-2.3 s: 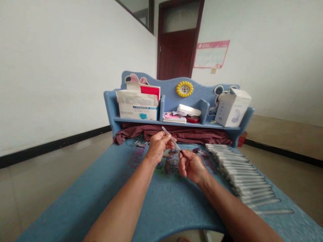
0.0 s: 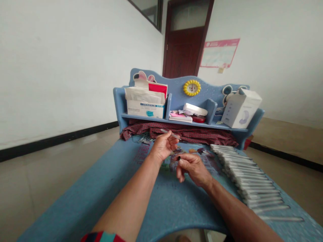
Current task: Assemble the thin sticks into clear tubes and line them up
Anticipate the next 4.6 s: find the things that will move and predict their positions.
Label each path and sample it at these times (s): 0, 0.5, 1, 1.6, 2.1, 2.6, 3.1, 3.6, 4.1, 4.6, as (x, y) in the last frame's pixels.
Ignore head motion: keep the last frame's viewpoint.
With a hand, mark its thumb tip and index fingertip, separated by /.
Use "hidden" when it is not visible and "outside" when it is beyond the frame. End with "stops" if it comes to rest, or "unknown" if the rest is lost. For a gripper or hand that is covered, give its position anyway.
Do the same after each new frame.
clear pen tube: (171, 134) (161, 135) (157, 133) (149, 129) (130, 132) (123, 136) (137, 137) (141, 140) stops
left hand: (172, 132)/(174, 135) (162, 133)/(163, 134) (159, 132)/(160, 133) (152, 127)/(154, 128) (133, 130)/(135, 131) (126, 135)/(127, 136) (142, 137)/(142, 138) (146, 138)/(145, 140) stops
right hand: (179, 161)/(173, 162) (177, 169)/(180, 170) (196, 148)/(197, 145) (195, 146)/(196, 143) (176, 146)/(176, 145) (154, 144)/(153, 144) (149, 145)/(154, 143) (152, 147)/(156, 145) stops

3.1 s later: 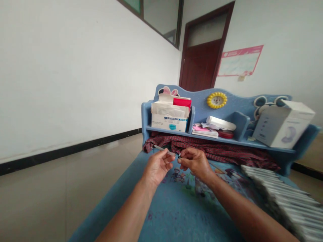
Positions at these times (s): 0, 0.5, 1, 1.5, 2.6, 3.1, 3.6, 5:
left hand: (168, 150)/(169, 152) (173, 152)/(173, 154) (174, 153)/(174, 155) (174, 153)/(173, 155) (176, 154)/(174, 155) stops
right hand: (178, 161)/(182, 158) (182, 164)/(185, 162) (182, 165)/(184, 163) (182, 164)/(184, 163) (183, 160)/(183, 164) (182, 164)/(182, 169) stops

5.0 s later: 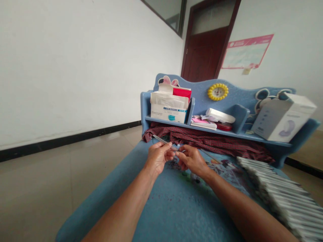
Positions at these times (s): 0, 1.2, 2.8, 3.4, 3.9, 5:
clear pen tube: (165, 143) (166, 142) (182, 150) (194, 159) (192, 162) (197, 161)
left hand: (173, 144)/(171, 145) (173, 144)/(171, 145) (187, 157)/(185, 157) (195, 167)/(188, 174) (195, 168)/(188, 175) (197, 165)/(191, 173)
right hand: (176, 152)/(178, 155) (176, 151)/(178, 157) (226, 162)/(225, 159) (208, 140)/(208, 139) (204, 145)/(206, 144) (207, 145)/(207, 147)

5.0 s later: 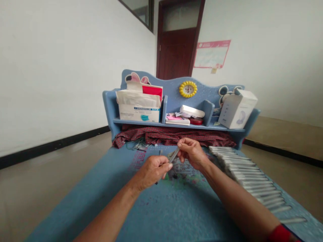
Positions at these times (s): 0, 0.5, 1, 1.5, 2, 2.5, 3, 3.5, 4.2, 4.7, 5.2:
clear pen tube: (170, 161) (193, 149) (246, 168) hidden hidden hidden hidden hidden hidden hidden hidden
clear pen tube: hidden hidden hidden hidden (186, 151) (158, 156) (146, 151) (141, 150) (142, 150) (135, 144) (132, 143)
thin ink refill stick: hidden hidden hidden hidden hidden hidden (181, 154) (175, 158) (167, 155) (147, 140) hidden
left hand: (171, 166)/(165, 175) (173, 163)/(172, 163) (173, 168)/(170, 170) (164, 162)/(162, 165) (161, 159)/(159, 164) (158, 152)/(158, 154) (152, 149)/(151, 152) (145, 147)/(144, 151) (144, 147)/(144, 152) (132, 143)/(132, 145) (130, 141)/(131, 145)
right hand: (178, 144)/(179, 146) (191, 147)/(194, 152) (249, 163)/(244, 166) (213, 167)/(212, 167) (190, 156)/(193, 151) (169, 157)/(172, 162) (190, 156)/(187, 155) (188, 159)/(187, 162) (179, 157)/(179, 156) (168, 172)/(169, 170) (168, 171)/(168, 171)

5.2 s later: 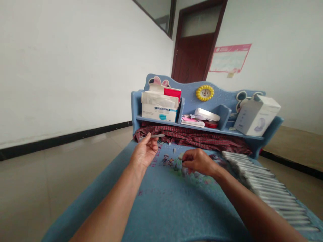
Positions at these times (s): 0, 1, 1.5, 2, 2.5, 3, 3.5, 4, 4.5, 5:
clear pen tube: (152, 136) (162, 145) (167, 150) (172, 158) (169, 155) (170, 155) (170, 151) (171, 149) (171, 151) (170, 153)
small pen tip: (180, 158) (177, 149) (179, 154) (184, 161) (182, 162) hidden hidden hidden hidden hidden
left hand: (152, 134)/(153, 137) (166, 141)/(166, 144) (171, 147)/(171, 150) (175, 152)/(178, 157) (175, 152)/(175, 156) (175, 152)/(175, 154) (174, 150)/(175, 150) (170, 150)/(174, 148) (173, 150)/(174, 149) (175, 151)/(174, 152)
right hand: (184, 165)/(183, 165) (179, 152)/(178, 152) (183, 156)/(180, 158) (188, 163)/(185, 162) (184, 162)/(184, 171) (183, 164)/(183, 168) (182, 160)/(181, 164) (182, 158)/(183, 161) (183, 160)/(184, 162) (182, 163)/(184, 170)

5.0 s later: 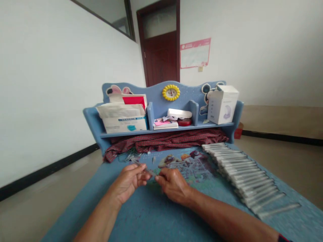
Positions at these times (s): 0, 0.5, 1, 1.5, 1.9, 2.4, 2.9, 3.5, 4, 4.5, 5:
clear pen tube: (144, 169) (142, 172) (145, 177) (145, 174) (145, 172) (142, 168) (142, 165) (140, 165) (138, 167) (143, 165) (145, 169)
right hand: (156, 178)/(159, 185) (154, 180)/(158, 187) (157, 178)/(161, 185) (159, 175)/(162, 189) (157, 178)/(162, 185) (157, 172)/(156, 189) (155, 171)/(154, 188) (153, 174)/(153, 188) (154, 172)/(152, 191) (152, 176)/(157, 182) (151, 186)/(156, 191)

